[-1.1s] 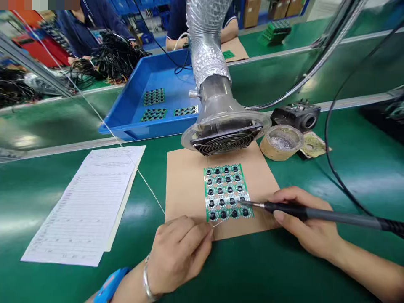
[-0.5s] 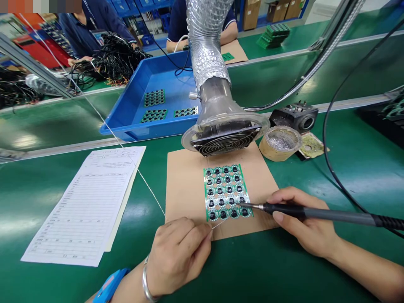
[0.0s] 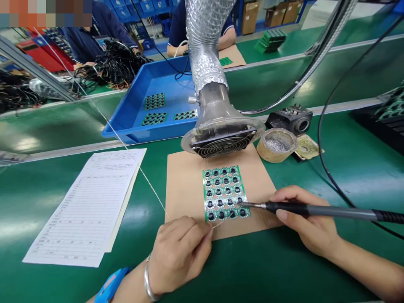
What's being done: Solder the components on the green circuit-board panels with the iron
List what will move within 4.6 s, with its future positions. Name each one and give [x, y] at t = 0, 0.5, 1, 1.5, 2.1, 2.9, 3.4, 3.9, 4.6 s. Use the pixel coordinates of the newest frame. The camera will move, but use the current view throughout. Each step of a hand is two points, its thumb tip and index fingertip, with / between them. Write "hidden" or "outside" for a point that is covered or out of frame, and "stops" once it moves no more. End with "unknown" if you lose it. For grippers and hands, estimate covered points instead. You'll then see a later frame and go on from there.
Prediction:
soldering iron: [314, 210] [326, 204] [323, 206] [323, 207] [330, 208] [285, 228] [283, 228] [281, 228] [303, 225]
solder wire: [138, 168] [144, 145] [149, 152] [148, 156] [145, 152] [137, 160] [139, 159] [138, 159] [140, 156]
left hand: [207, 232]/[210, 232] [222, 225]/[225, 226] [225, 223]/[226, 223] [223, 226]/[225, 224] [218, 228]/[219, 230] [197, 244]/[194, 256] [199, 239]/[196, 250] [199, 240]/[195, 253] [205, 238]/[204, 246]
right hand: [278, 206]/[275, 202] [286, 203]/[282, 198] [284, 203]/[281, 199] [284, 204]/[281, 201] [291, 206]/[288, 200] [254, 224]/[250, 218] [252, 225]/[248, 219] [251, 227]/[247, 222] [269, 221]/[265, 216]

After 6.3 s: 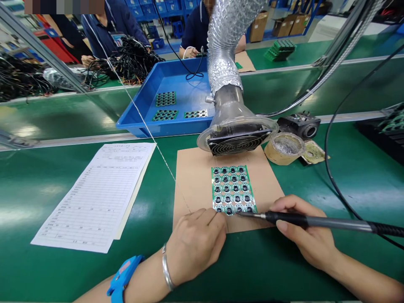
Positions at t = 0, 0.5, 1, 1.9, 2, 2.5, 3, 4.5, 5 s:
soldering iron: [312, 221] [329, 222] [327, 223] [329, 225] [333, 225] [359, 223] [354, 221] [355, 222] [359, 223]
solder wire: [158, 148] [161, 146] [161, 145] [161, 145] [160, 145] [174, 136] [170, 141] [170, 143] [141, 142]
left hand: [222, 225]/[221, 227] [230, 228]/[232, 226] [230, 225]/[231, 225] [232, 224]/[230, 228] [231, 224]/[232, 224] [231, 220]/[243, 218] [242, 224]/[251, 222] [242, 225]/[251, 221] [203, 188]/[207, 182]
right hand: [277, 217]/[275, 212] [287, 217]/[285, 212] [283, 217]/[282, 213] [285, 218]/[282, 214] [288, 218]/[286, 213] [303, 213]/[301, 209] [298, 215]/[295, 212] [301, 218]/[299, 214] [304, 217]/[301, 210]

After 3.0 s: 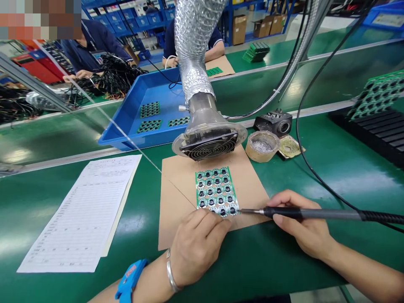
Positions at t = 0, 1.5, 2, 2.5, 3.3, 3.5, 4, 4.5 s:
soldering iron: [306, 213] [309, 215] [314, 214] [308, 161] [333, 131] [308, 129] [293, 133] [293, 133]
solder wire: [144, 154] [145, 156] [110, 160] [86, 157] [90, 156] [101, 154] [136, 139] [128, 137]
left hand: [223, 226]/[231, 223] [224, 228]/[232, 222] [181, 196]/[184, 190] [161, 186]/[165, 184] [164, 186]/[170, 186] [173, 190]/[178, 187] [206, 227]/[197, 169] [207, 232]/[194, 168]
right hand: [274, 211]/[271, 208] [277, 214]/[274, 210] [280, 212]/[276, 206] [295, 158]/[295, 146] [315, 129]/[317, 126] [289, 129]/[291, 124] [269, 179]/[268, 168] [224, 185]/[233, 192]

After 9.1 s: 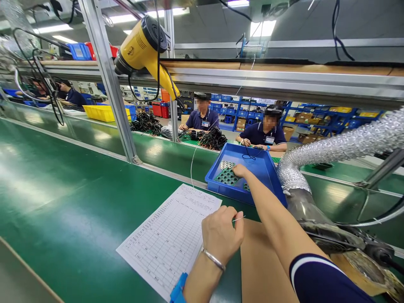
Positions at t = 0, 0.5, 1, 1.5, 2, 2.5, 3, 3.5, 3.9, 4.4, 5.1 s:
soldering iron: [393, 263] [393, 263] [393, 263] [393, 263] [393, 263] [393, 263] outside outside outside outside outside
solder wire: [192, 168] [202, 171] [244, 195] [242, 202] [234, 205] [239, 206] [244, 205] [243, 205] [245, 210] [249, 205] [244, 197]
green circuit-board panel: [229, 176] [263, 193] outside outside outside outside outside outside outside outside outside
left hand: [237, 213]/[235, 221] [238, 209]/[240, 211] [298, 295]/outside outside/[282, 267] outside/[287, 288] outside/[288, 281] outside/[305, 286] outside/[294, 285] outside/[293, 283] outside/[295, 271] [294, 298]/outside
right hand: [228, 172]/[228, 170] [266, 174]/[267, 179] [324, 274]/[314, 285] outside/[327, 290] outside/[330, 297] outside/[351, 294] [401, 270]/[403, 264] outside outside outside [353, 300]/[345, 284]

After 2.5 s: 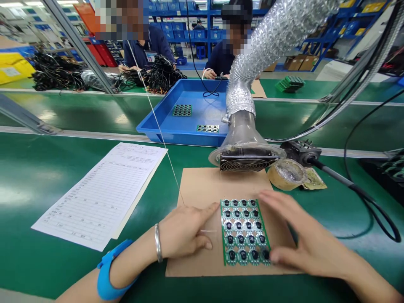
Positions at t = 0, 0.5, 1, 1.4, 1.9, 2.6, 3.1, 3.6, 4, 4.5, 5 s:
soldering iron: [328, 170] [331, 168] [389, 190] [387, 193] [337, 203] [291, 211] [282, 196] [276, 194] stops
solder wire: [167, 151] [172, 149] [170, 149] [172, 155] [164, 147] [173, 140] [167, 153] [162, 158] [163, 158] [166, 158] [168, 157]
green circuit-board panel: [244, 231] [245, 227] [239, 224] [239, 223] [239, 220] stops
left hand: [210, 242]/[218, 203] [234, 272]/[230, 204] [223, 256]/[223, 205] [221, 253]/[223, 203] [221, 232]/[217, 197] [214, 216]/[217, 219] [207, 204]/[213, 204] [209, 206]/[208, 210] [209, 206]/[208, 211] [210, 206]/[209, 210] [212, 207]/[212, 211]
right hand: [277, 242]/[265, 199] [317, 169]/[321, 163] [376, 183]/[371, 179] [380, 190]/[369, 186] [311, 201]/[314, 189] [264, 204]/[263, 193] [260, 195]/[257, 191] [253, 195]/[250, 191] stops

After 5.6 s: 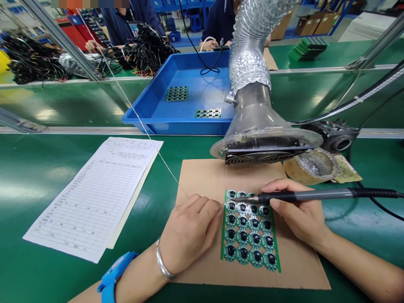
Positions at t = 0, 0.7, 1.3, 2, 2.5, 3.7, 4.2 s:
soldering iron: [299, 195] [297, 199] [299, 199] [297, 198] [301, 198] [298, 198] [297, 252]
left hand: [218, 212]/[218, 214] [217, 211]/[216, 214] [217, 211]/[216, 214] [219, 211]/[219, 213] [221, 211]/[221, 212] [221, 208]/[224, 208] [227, 256]/[242, 257]
right hand: [270, 197]/[265, 192] [268, 199]/[263, 194] [271, 199]/[266, 194] [270, 200]/[265, 195] [274, 198]/[269, 194] [270, 199]/[265, 194] [264, 238]/[247, 228]

